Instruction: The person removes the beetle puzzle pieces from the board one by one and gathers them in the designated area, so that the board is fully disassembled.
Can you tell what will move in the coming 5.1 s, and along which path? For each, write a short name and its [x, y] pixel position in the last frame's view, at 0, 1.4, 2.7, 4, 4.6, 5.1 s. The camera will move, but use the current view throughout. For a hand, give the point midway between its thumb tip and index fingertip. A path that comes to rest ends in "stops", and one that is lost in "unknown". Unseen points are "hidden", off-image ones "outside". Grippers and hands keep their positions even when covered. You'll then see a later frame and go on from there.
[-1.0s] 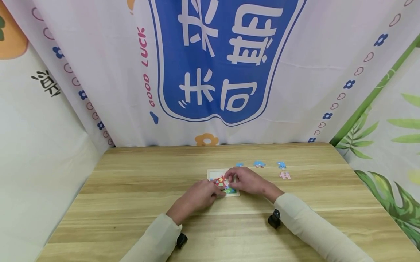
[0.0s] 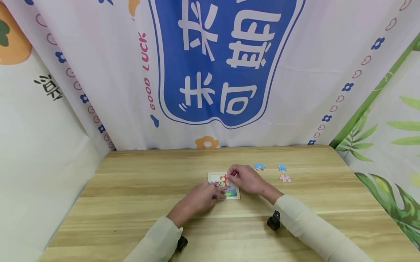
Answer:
red and yellow puzzle piece: [224, 181] [262, 178] [262, 176] hidden [262, 177] [262, 177]
right hand: [222, 177] [259, 174] [258, 174] [240, 179] [218, 184] [217, 186]

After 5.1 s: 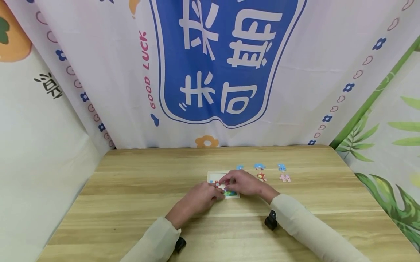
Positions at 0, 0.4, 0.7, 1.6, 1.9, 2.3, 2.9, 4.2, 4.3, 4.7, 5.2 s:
blue and red puzzle piece: [215, 182] [215, 182] [214, 182] [214, 182] [215, 182] [216, 179] [236, 176] [242, 178] stops
right hand: [216, 185] [216, 185] [215, 183] [214, 182] [214, 182] [216, 179] [235, 176] [241, 177] [241, 177] [242, 177] [237, 183]

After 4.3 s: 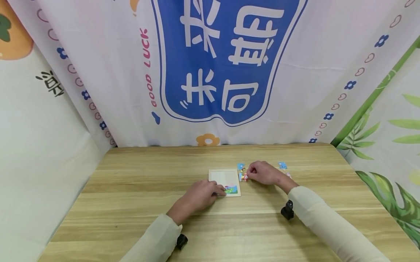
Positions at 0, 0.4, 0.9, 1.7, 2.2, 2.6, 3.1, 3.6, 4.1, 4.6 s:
blue and green corner puzzle piece: [234, 189] [234, 189] [234, 189] [234, 189] [234, 189] [234, 189] [234, 190] [235, 189] [242, 189] [260, 189]
right hand: [242, 175] [243, 175] [238, 181] [230, 188] [230, 189] [230, 189] [230, 186] [231, 184] [239, 185] [258, 185]

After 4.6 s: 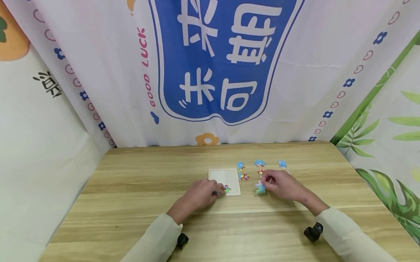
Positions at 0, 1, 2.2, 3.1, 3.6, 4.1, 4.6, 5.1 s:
blue and green corner puzzle piece: [260, 188] [290, 187] stops
right hand: [257, 184] [286, 183] [286, 182] [238, 185] [221, 189] stops

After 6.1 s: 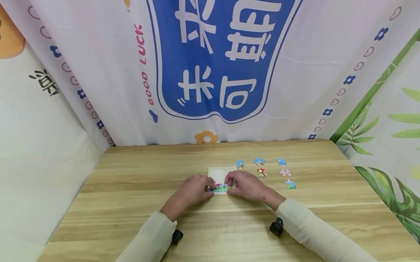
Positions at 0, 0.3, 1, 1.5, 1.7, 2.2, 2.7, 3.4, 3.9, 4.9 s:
green and purple edge puzzle piece: [222, 188] [223, 188] [224, 188] [233, 186] [240, 185] [257, 188] [265, 188] [264, 187] [265, 187] hidden
right hand: [220, 188] [220, 186] [221, 183] [231, 181] [238, 180] [254, 183] [261, 183] [260, 182] [260, 181] [219, 188]

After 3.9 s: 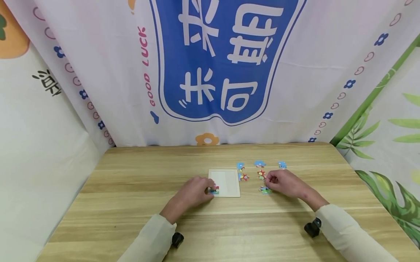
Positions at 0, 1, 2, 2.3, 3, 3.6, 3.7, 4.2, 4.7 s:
red and teal corner puzzle piece: [215, 190] [215, 190] [215, 190] [214, 188] [214, 188] [214, 188] [214, 188] [220, 187] [239, 186]
right hand: [260, 184] [220, 190] [214, 189] [213, 189] [212, 189] [212, 185] [212, 185] [218, 182] [237, 181]

